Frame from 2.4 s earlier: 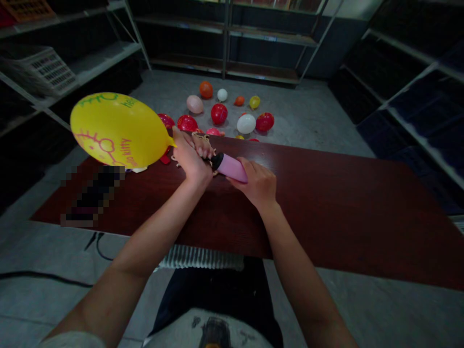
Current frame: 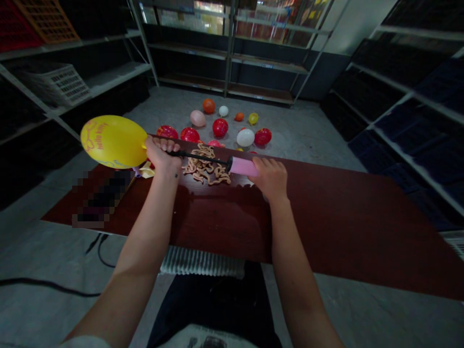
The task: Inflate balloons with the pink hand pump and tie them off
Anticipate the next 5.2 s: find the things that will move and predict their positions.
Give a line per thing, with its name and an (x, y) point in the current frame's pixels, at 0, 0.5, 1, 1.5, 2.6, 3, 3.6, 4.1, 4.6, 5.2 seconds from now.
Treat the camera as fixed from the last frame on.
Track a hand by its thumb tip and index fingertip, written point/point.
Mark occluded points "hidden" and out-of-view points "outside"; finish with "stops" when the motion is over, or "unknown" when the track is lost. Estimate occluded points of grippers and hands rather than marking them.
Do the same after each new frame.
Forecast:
yellow Hello Kitty balloon: (115, 142) (125, 133) (148, 140) (121, 145) (148, 142) (121, 143) (94, 119) (145, 132) (124, 138) (81, 115)
pink and black hand pump: (235, 165) (231, 169) (223, 168) (234, 166) (222, 167) (231, 165) (234, 170) (225, 169) (228, 167) (234, 170)
left hand: (154, 135)/(157, 148) (162, 126)/(173, 150) (181, 136)/(186, 153) (159, 135)/(162, 148) (180, 133)/(184, 153) (160, 134)/(165, 147) (145, 125)/(159, 145) (182, 132)/(190, 153) (167, 134)/(173, 149) (131, 119)/(156, 144)
right hand: (251, 172)/(252, 161) (242, 179)/(247, 170) (233, 177)/(237, 167) (249, 173)/(249, 162) (234, 175)/(238, 164) (245, 171)/(246, 161) (241, 180)/(247, 171) (234, 179)/(240, 169) (237, 174)/(243, 163) (241, 181)/(247, 170)

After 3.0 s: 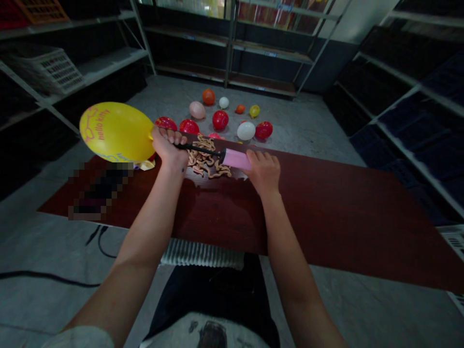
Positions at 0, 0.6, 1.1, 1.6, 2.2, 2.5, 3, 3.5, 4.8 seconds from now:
yellow Hello Kitty balloon: (117, 132) (85, 105) (141, 121) (119, 127) (70, 100) (121, 113) (132, 128) (105, 132) (114, 117)
left hand: (158, 124)/(163, 138) (142, 113)/(157, 135) (180, 122)/(190, 144) (165, 124)/(171, 140) (126, 106)/(153, 134) (171, 117)/(181, 142) (175, 123)/(183, 143) (150, 120)/(159, 140) (167, 119)/(175, 142)
right hand: (246, 164)/(247, 154) (242, 173)/(248, 164) (234, 172)/(240, 162) (238, 167)/(244, 156) (242, 174)/(248, 164) (235, 176)/(243, 166) (233, 168)/(239, 157) (248, 167)/(251, 155) (236, 166)/(240, 157)

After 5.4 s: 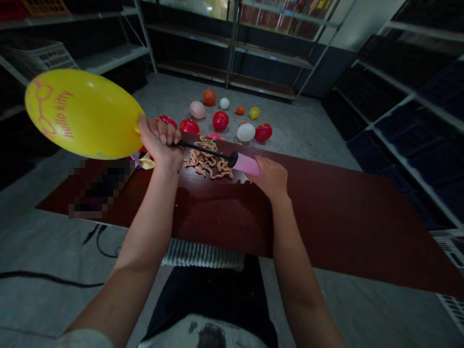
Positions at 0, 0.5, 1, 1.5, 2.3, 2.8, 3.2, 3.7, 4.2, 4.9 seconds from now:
yellow Hello Kitty balloon: (85, 114) (135, 109) (119, 118) (85, 132) (125, 108) (96, 121) (89, 133) (110, 112) (145, 127) (65, 120)
pink and black hand pump: (240, 161) (230, 164) (228, 160) (241, 160) (229, 164) (229, 161) (239, 158) (232, 164) (225, 162) (242, 159)
left hand: (135, 106)/(155, 137) (179, 117)/(190, 146) (163, 116)/(175, 141) (139, 120)/(151, 136) (185, 123)/(192, 148) (164, 118)/(172, 140) (136, 113)/(152, 138) (162, 110)/(178, 142) (183, 125)/(189, 143) (131, 112)/(154, 134)
right hand: (248, 170)/(253, 160) (233, 174)/(243, 163) (237, 168)/(243, 157) (250, 167)/(256, 156) (235, 174)/(241, 163) (238, 168)/(244, 156) (251, 165)/(257, 154) (238, 175)/(246, 166) (233, 170)/(240, 162) (251, 165)/(257, 156)

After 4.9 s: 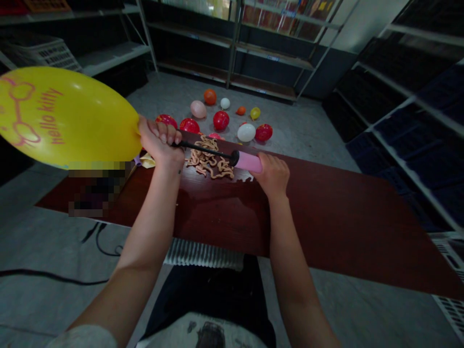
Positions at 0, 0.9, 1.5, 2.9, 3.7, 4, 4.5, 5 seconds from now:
yellow Hello Kitty balloon: (67, 118) (138, 114) (96, 119) (123, 106) (83, 117) (99, 97) (137, 120) (92, 117)
pink and black hand pump: (242, 159) (230, 161) (238, 159) (229, 160) (244, 162) (234, 164) (229, 162) (242, 160)
left hand: (133, 111)/(155, 133) (188, 116)/(194, 143) (148, 103)/(168, 136) (181, 118)/(188, 142) (136, 109)/(159, 137) (166, 116)/(180, 143) (184, 122)/(192, 146) (157, 113)/(167, 140)
right hand: (251, 166)/(257, 156) (234, 170)/(243, 163) (247, 166)/(253, 157) (234, 169)/(242, 160) (250, 170)/(257, 160) (239, 175)/(247, 166) (233, 171)/(243, 160) (250, 166)/(256, 156)

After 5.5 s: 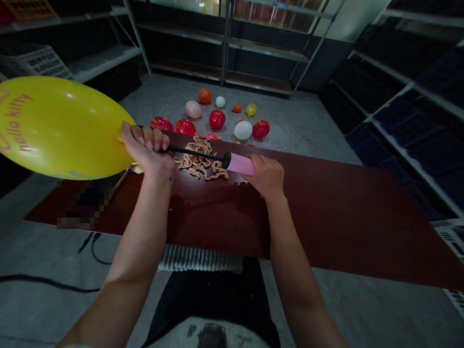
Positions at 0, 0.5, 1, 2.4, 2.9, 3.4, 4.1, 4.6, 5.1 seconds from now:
yellow Hello Kitty balloon: (62, 129) (103, 99) (94, 113) (109, 109) (75, 125) (35, 116) (108, 107) (67, 124) (51, 124)
pink and black hand pump: (234, 162) (225, 165) (226, 161) (227, 165) (231, 161) (238, 160) (225, 164) (234, 161) (241, 162)
left hand: (120, 123)/(140, 141) (179, 124)/(188, 153) (171, 128)/(184, 147) (178, 125)/(190, 152) (155, 122)/(167, 147) (127, 116)/(143, 144) (180, 125)/(188, 152) (157, 122)/(167, 146) (140, 121)/(152, 146)
right hand: (243, 170)/(249, 160) (230, 176)/(238, 167) (229, 170)/(238, 159) (231, 174)/(239, 165) (241, 166)/(246, 155) (250, 166)/(255, 156) (230, 171)/(238, 162) (246, 167)/(250, 155) (253, 167)/(258, 158)

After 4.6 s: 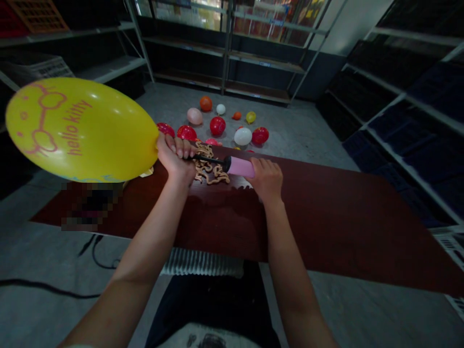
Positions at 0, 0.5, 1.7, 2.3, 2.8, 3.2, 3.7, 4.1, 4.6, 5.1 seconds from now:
yellow Hello Kitty balloon: (83, 130) (69, 131) (94, 128) (66, 138) (116, 125) (116, 131) (82, 136) (60, 116) (109, 131) (126, 129)
pink and black hand pump: (235, 166) (241, 167) (228, 168) (238, 168) (227, 171) (221, 169) (234, 166) (243, 164) (228, 165) (225, 163)
left hand: (163, 129)/(171, 151) (148, 128)/(158, 151) (168, 135)/(176, 154) (146, 135)/(154, 151) (177, 136)/(186, 158) (175, 135)/(181, 156) (159, 135)/(164, 152) (141, 125)/(154, 149) (175, 130)/(186, 153) (169, 132)/(177, 152)
right hand: (246, 172)/(250, 161) (253, 172)/(257, 164) (235, 174)/(241, 164) (249, 174)/(253, 165) (235, 178)/(240, 172) (229, 175)/(234, 165) (249, 171)/(249, 160) (253, 170)/(259, 161) (240, 170)/(244, 164) (240, 167)/(241, 158)

